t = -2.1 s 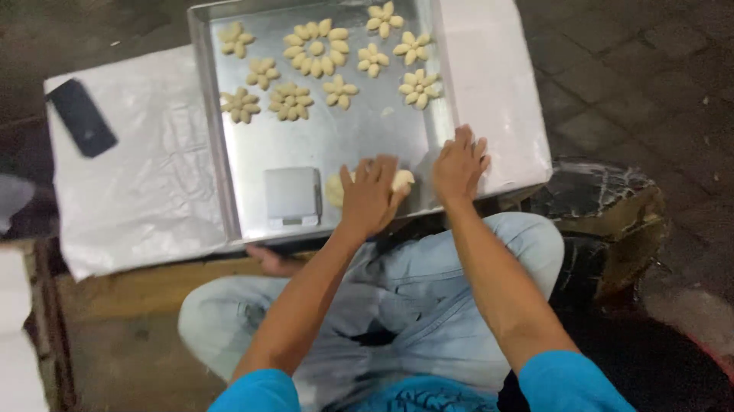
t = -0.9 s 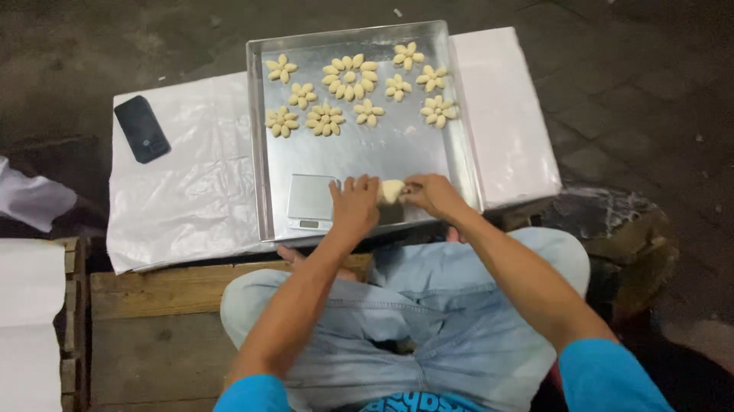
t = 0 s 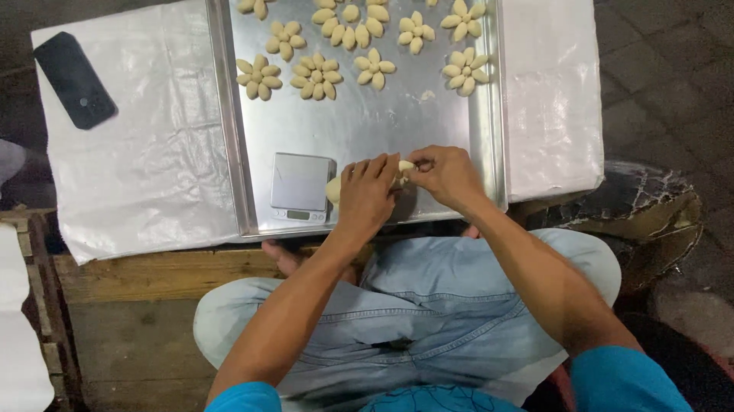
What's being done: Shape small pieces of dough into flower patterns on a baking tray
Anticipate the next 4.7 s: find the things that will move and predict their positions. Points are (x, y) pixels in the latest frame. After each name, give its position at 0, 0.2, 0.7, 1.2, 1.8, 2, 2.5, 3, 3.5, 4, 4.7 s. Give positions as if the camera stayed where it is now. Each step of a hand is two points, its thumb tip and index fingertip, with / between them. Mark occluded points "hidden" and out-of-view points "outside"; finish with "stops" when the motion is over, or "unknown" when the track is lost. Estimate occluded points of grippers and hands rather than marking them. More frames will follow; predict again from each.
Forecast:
large dough log: (367, 183) (368, 186) (367, 190) (355, 201) (351, 211) (349, 213) (362, 202) (359, 203) stops
small dough petal: (406, 166) (407, 164) (410, 167) (406, 161) (322, 169) (301, 171) (357, 171) (400, 165) (393, 171) hidden hidden
left hand: (389, 195)/(396, 155) (386, 193)/(396, 151) (386, 181)/(399, 154) (401, 180)/(387, 136) (313, 170)/(311, 167) (286, 173)/(285, 173) (357, 177)/(351, 169) (401, 170)/(398, 161) (386, 164)/(390, 164) (421, 195)/(434, 198) (419, 219)/(429, 208)
right hand: (406, 172)/(410, 162) (405, 170)/(408, 159) (405, 173)/(407, 163) (417, 164)/(414, 142) (412, 166)/(408, 134) (409, 162)/(404, 140) (381, 188)/(379, 169) (397, 169)/(404, 155) (398, 174)/(399, 160) (406, 200)/(412, 127) (367, 272)/(348, 211)

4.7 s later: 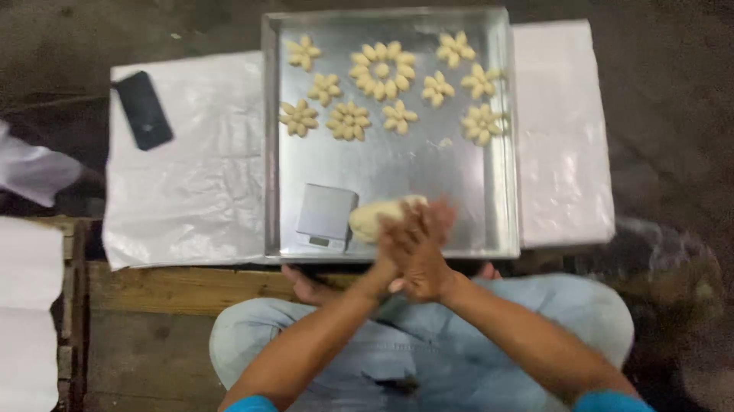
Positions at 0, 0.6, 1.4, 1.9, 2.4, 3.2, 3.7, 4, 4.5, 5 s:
small dough petal: hidden hidden hidden hidden hidden hidden (405, 223) (381, 205) (431, 137) (428, 115)
left hand: (436, 248)/(445, 239) (452, 295)/(452, 258) (430, 272)/(421, 229) (414, 228)/(403, 204) (397, 205)/(413, 177) (414, 212)/(420, 178) (368, 183)/(421, 167) (336, 175)/(384, 146) (347, 167)/(366, 151) (358, 164)/(376, 152)
right hand: (383, 294)/(371, 235) (405, 235)/(415, 184) (403, 230)/(413, 171) (390, 262)/(387, 200) (440, 192)/(437, 145) (441, 201)/(441, 152) (454, 182)/(461, 150) (381, 213)/(386, 193) (432, 140)/(439, 130) (434, 117)/(436, 111)

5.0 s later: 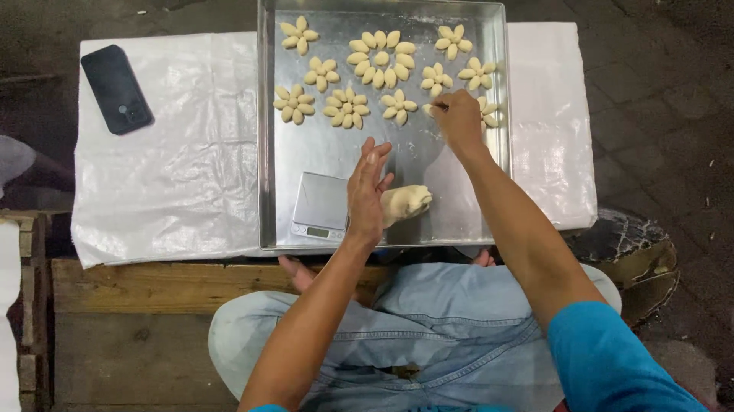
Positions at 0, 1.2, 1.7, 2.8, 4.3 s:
large dough log: (393, 205) (392, 208) (397, 208) (394, 215) (417, 215)
small dough petal: hidden (429, 197) (436, 199) (340, 194) (409, 184)
left hand: (372, 156)/(387, 145) (411, 221)/(415, 187) (420, 209)/(423, 188) (332, 191)/(329, 187) (406, 192)/(402, 182)
right hand: (432, 111)/(434, 104) (426, 206)/(426, 190) (435, 204)/(438, 192) (404, 239)/(392, 202) (410, 193)/(410, 178)

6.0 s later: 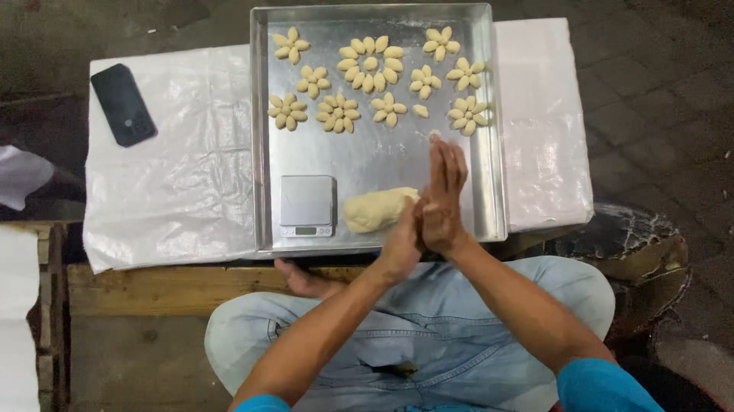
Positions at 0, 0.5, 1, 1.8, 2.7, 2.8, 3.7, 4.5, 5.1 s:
small dough petal: hidden hidden hidden hidden hidden hidden hidden (418, 221) (383, 200)
left hand: (409, 199)/(425, 200) (419, 224)/(391, 180) (398, 199)/(417, 193) (395, 198)/(427, 194) (385, 197)/(407, 178) (390, 259)/(376, 193) (408, 205)/(416, 191) (388, 190)/(419, 167) (340, 166)/(366, 136)
right hand: (425, 217)/(424, 153) (392, 260)/(396, 192) (394, 266)/(388, 200) (408, 211)/(426, 183) (392, 239)/(391, 175) (388, 242)/(388, 177) (417, 226)/(416, 156) (451, 172)/(445, 132) (378, 206)/(385, 191)

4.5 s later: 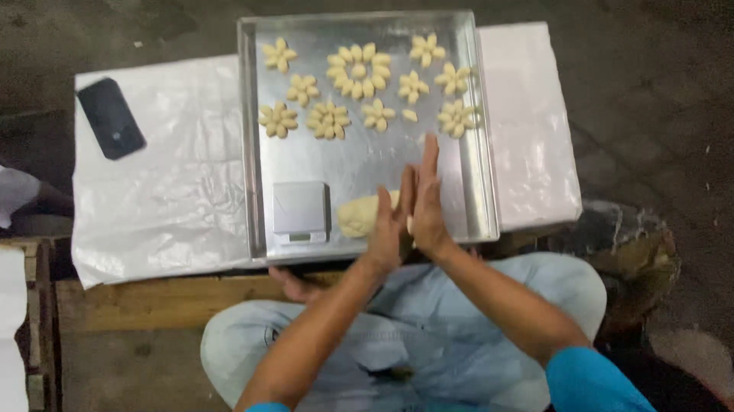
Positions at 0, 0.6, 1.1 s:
small dough petal: (411, 224) (375, 205) (421, 110)
left hand: (379, 194)/(409, 171) (331, 172)/(356, 142) (337, 167)/(361, 147)
right hand: (441, 175)/(433, 135) (371, 210)/(377, 196) (423, 113)/(425, 109)

